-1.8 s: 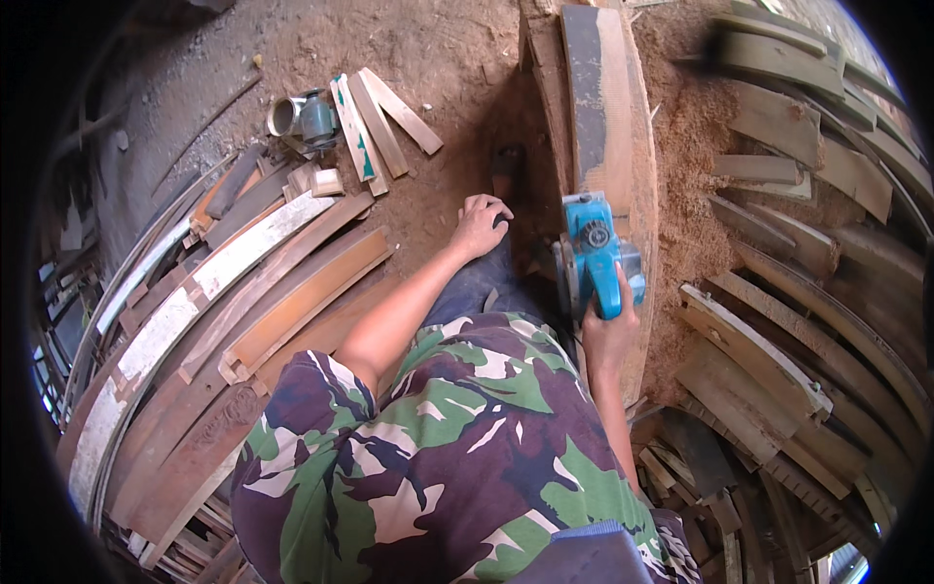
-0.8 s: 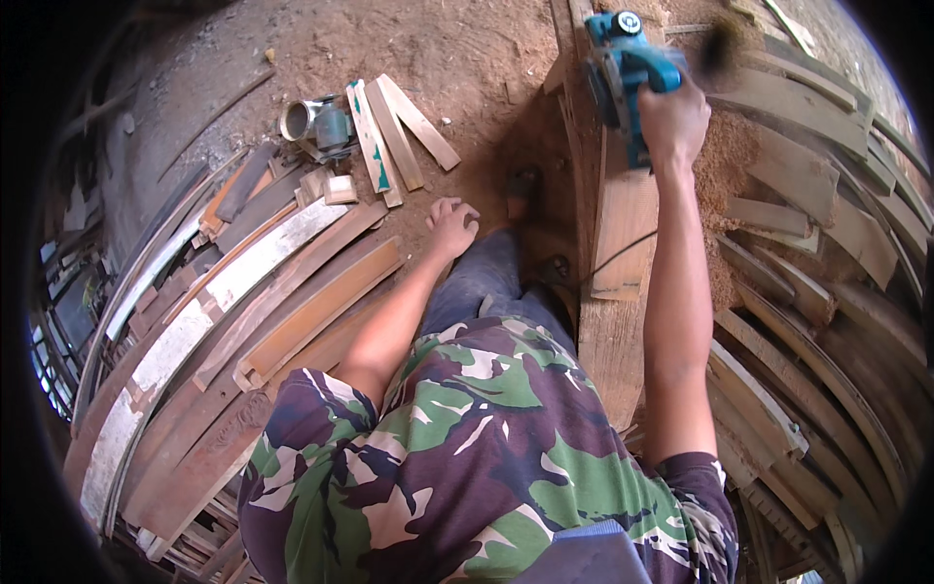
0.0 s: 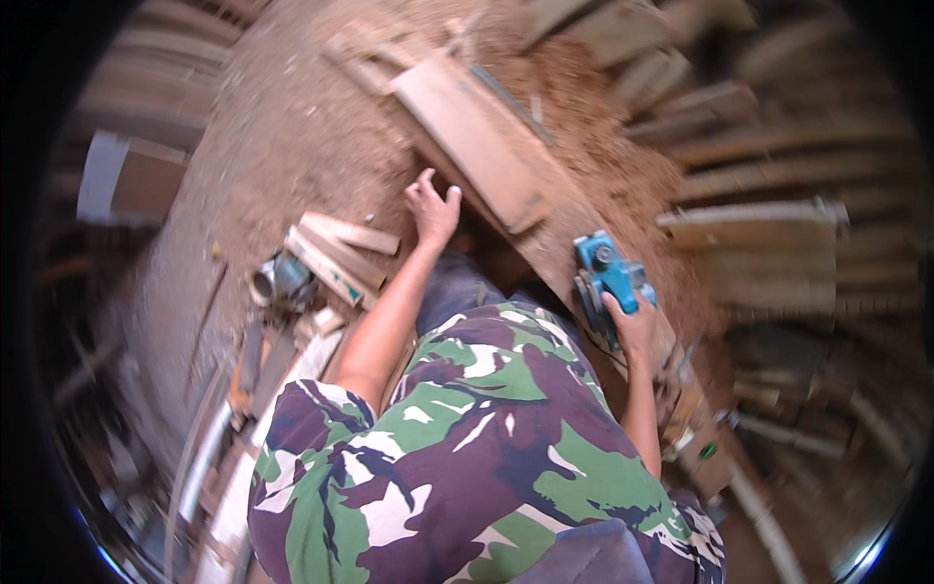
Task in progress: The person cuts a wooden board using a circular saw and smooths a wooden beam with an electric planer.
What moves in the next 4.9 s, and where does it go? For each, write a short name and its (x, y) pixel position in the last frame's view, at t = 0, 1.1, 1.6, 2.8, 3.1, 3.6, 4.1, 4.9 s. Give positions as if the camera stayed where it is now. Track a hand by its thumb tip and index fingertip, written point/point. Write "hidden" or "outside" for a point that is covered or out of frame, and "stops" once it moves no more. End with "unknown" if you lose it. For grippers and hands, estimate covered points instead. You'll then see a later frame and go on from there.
blue electric planer: (611, 285) (635, 309) stops
short wooden board: (468, 143) (500, 145) (519, 156) (485, 91) stops
wooden marking gauge: (683, 413) (682, 412) (727, 396) (549, 116) (476, 45) (443, 10) (544, 92) (510, 68)
left hand: (453, 189)/(426, 170) (500, 202)/(473, 150) (516, 151)/(538, 138) (503, 148)/(461, 103) (504, 147)/(459, 105) (500, 139)/(455, 100) (501, 144)/(466, 93) (502, 139)/(444, 95)
right hand: (605, 292)/(616, 289) (667, 413)/(682, 401) (709, 401)/(716, 394) (552, 142)/(567, 120) (476, 67)/(494, 53) (408, 17)/(411, 10) (541, 108)/(550, 95) (496, 88)/(509, 69)

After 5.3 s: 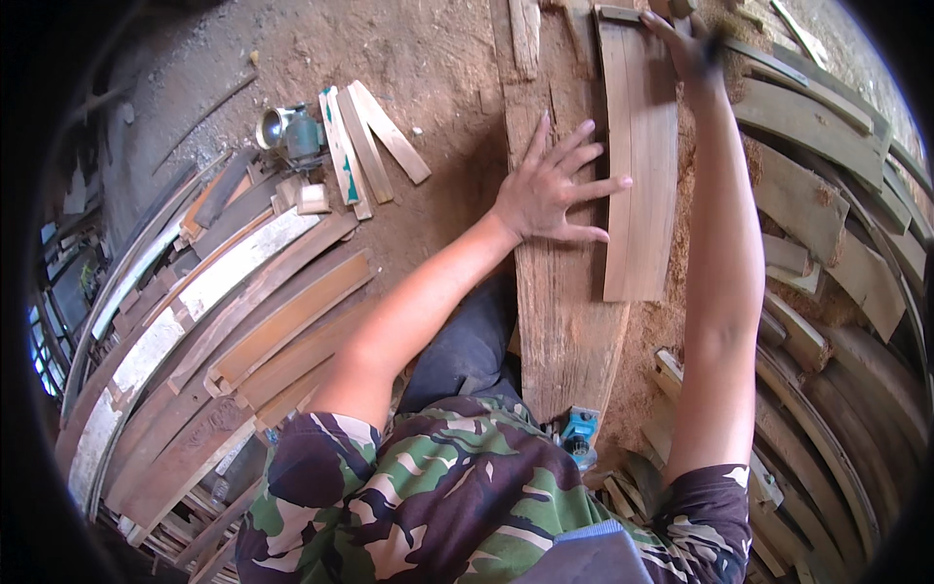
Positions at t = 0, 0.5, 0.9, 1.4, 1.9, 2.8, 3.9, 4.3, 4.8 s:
short wooden board: (641, 158) (641, 158) (641, 158) (641, 158) (641, 158) (641, 158) (537, 270) (559, 210) (553, 220)
wooden marking gauge: (686, 25) (757, 250) (611, 492) (569, 512) (541, 507) stops
small white block: hidden hidden hidden (530, 526) (530, 526) (535, 494) (553, 358) (560, 353) (560, 342)
left hand: (609, 243)/(635, 188) (612, 215)/(628, 175) (653, 203)/(639, 127) (570, 193)/(615, 196) (488, 223)/(543, 198) (540, 278)/(600, 282) (512, 304)/(580, 328) (542, 269)/(595, 287) (515, 253)/(593, 277)
right hand: (650, 24)/(670, 17) (742, 226)/(759, 229) (616, 471)/(613, 462) (564, 494)/(568, 485) (535, 492)/(548, 489) (532, 492)/(523, 504) (521, 350)/(591, 361) (515, 379)/(561, 398) (526, 334)/(571, 351)

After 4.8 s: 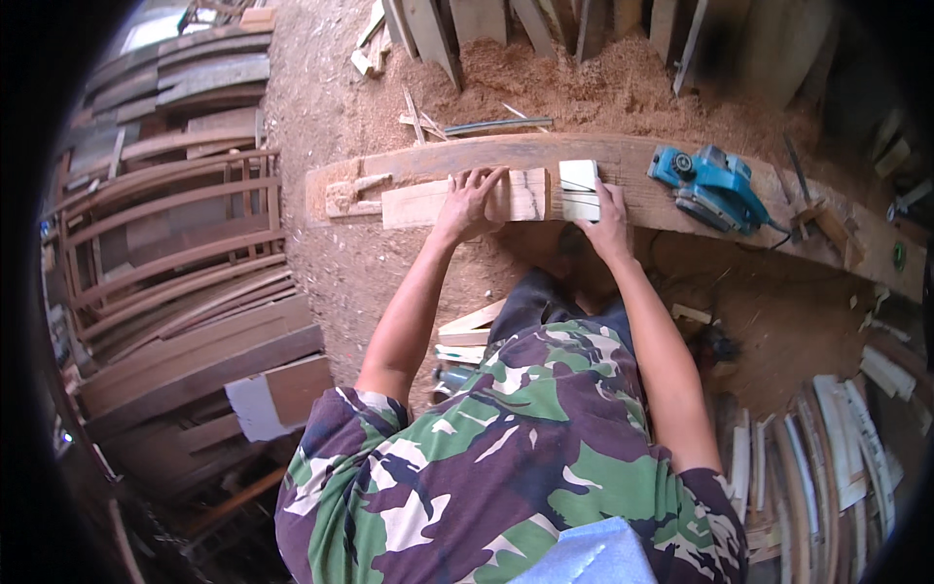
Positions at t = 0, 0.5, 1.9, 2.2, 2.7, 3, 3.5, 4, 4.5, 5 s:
blue electric planer: (711, 188) (711, 188) (721, 191) (747, 201) (742, 185) stops
short wooden board: (466, 199) (459, 200) (470, 197) (470, 197) (466, 202) (458, 213) (454, 211) (432, 223) (401, 224) (401, 224)
small white block: (579, 190) (534, 164) stops
red circular saw: hidden (741, 344) (736, 397) (742, 391) (713, 269) (641, 234) (604, 222) (589, 223) (572, 222) (557, 218)
left hand: (497, 224)/(504, 169) (490, 229)/(493, 170) (701, 189)/(696, 155) (732, 209)/(743, 174) (529, 227)/(523, 169) (528, 262)/(502, 196) (515, 235)/(503, 187) (508, 227)/(505, 192) (495, 243)/(468, 217) (517, 249)/(522, 251)
right hand: (580, 221)/(595, 180) (614, 266)/(623, 253) (734, 408)/(742, 403) (741, 409)/(748, 400) (742, 310)/(740, 285) (665, 251)/(654, 230) (621, 241)/(616, 222) (606, 244)/(609, 227) (586, 241)/(592, 228) (559, 240)/(558, 226)

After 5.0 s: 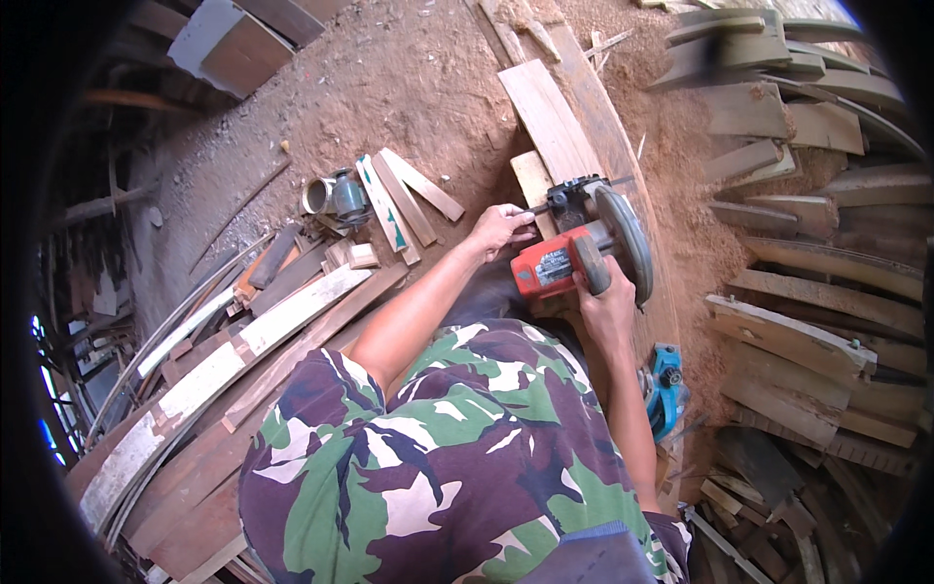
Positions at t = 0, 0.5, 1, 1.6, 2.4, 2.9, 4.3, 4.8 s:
red circular saw: (581, 247) (573, 222) (565, 204) (557, 189) (545, 165) (536, 150) (507, 107) (496, 90)
left hand: (531, 214)/(530, 218) (523, 193)/(521, 197) (514, 179)/(513, 181) (507, 166)/(508, 169) (495, 148)/(496, 151) (488, 137)/(488, 140) (458, 100)/(461, 103) (445, 83)/(446, 88)
right hand: (579, 275)/(591, 269) (570, 247)/(583, 240) (560, 227)/(573, 218) (551, 207)/(565, 199) (539, 178)/(552, 169) (529, 158)/(543, 153) (493, 107)/(505, 98) (482, 90)/(494, 79)

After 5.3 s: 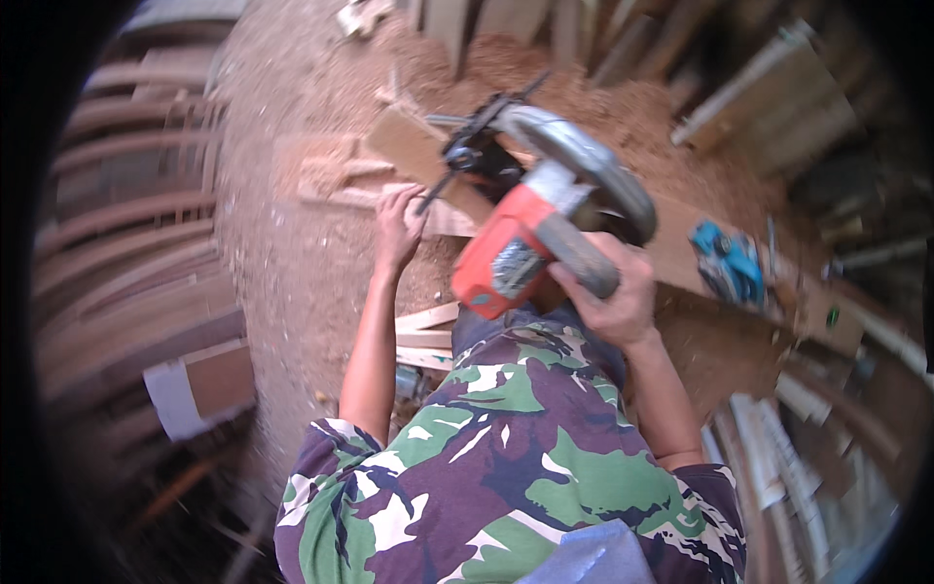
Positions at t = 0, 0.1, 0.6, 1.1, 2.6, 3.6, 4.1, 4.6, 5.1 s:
blue electric planer: (728, 264) (728, 264) (728, 264) (728, 264) (728, 264) (728, 264) (723, 256) (726, 258) (567, 228)
short wooden board: (450, 216) (450, 216) (450, 216) (450, 216) (476, 213) (442, 193) stops
small white block: (568, 191) (568, 191) (568, 191) (568, 191) (568, 191) (564, 211) (662, 210) stops
red circular saw: (543, 212) (642, 242) (716, 442) (644, 391) hidden hidden hidden hidden hidden
thin wooden offcut strip: (502, 194) (502, 192) (431, 65) hidden (454, 109) stops
left hand: (419, 212)/(411, 194) (457, 195)/(454, 176) (425, 125)/(405, 95) (470, 196)/(455, 153) (479, 190)/(423, 208) (538, 209)/(510, 182) (562, 249)/(547, 219) (548, 243)/(519, 229) (521, 259)/(487, 248)
right hand: (555, 270)/(564, 243) (639, 301)/(656, 280) (707, 452)/(711, 449) (643, 374)/(646, 376) (561, 228)/(562, 197) (559, 230)/(560, 164) (718, 255)/(736, 233) (734, 269)/(735, 247) (595, 225)/(580, 195)

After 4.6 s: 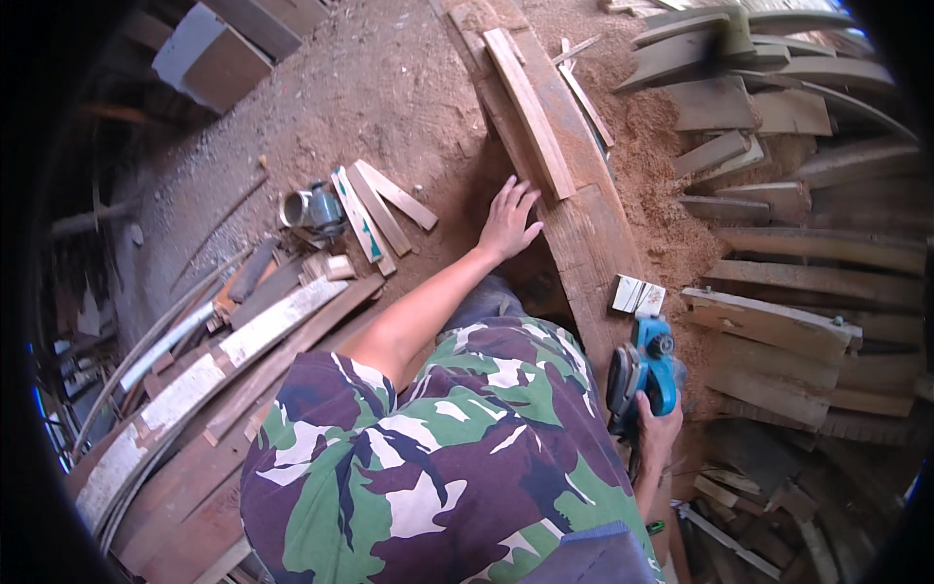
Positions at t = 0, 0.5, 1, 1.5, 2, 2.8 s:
blue electric planer: (647, 374) (575, 215) (527, 98) (508, 46) (556, 168) (561, 178)
left hand: (540, 226)/(537, 193) (511, 214)/(502, 179) (415, 267)/(400, 254) (430, 201)/(417, 187) (432, 301)/(421, 297) (510, 83)/(499, 85)
right hand: (643, 389)/(659, 378) (592, 239)/(607, 210) (548, 110)/(553, 89) (514, 40)/(523, 29) (583, 187)/(588, 164) (583, 195)/(589, 166)

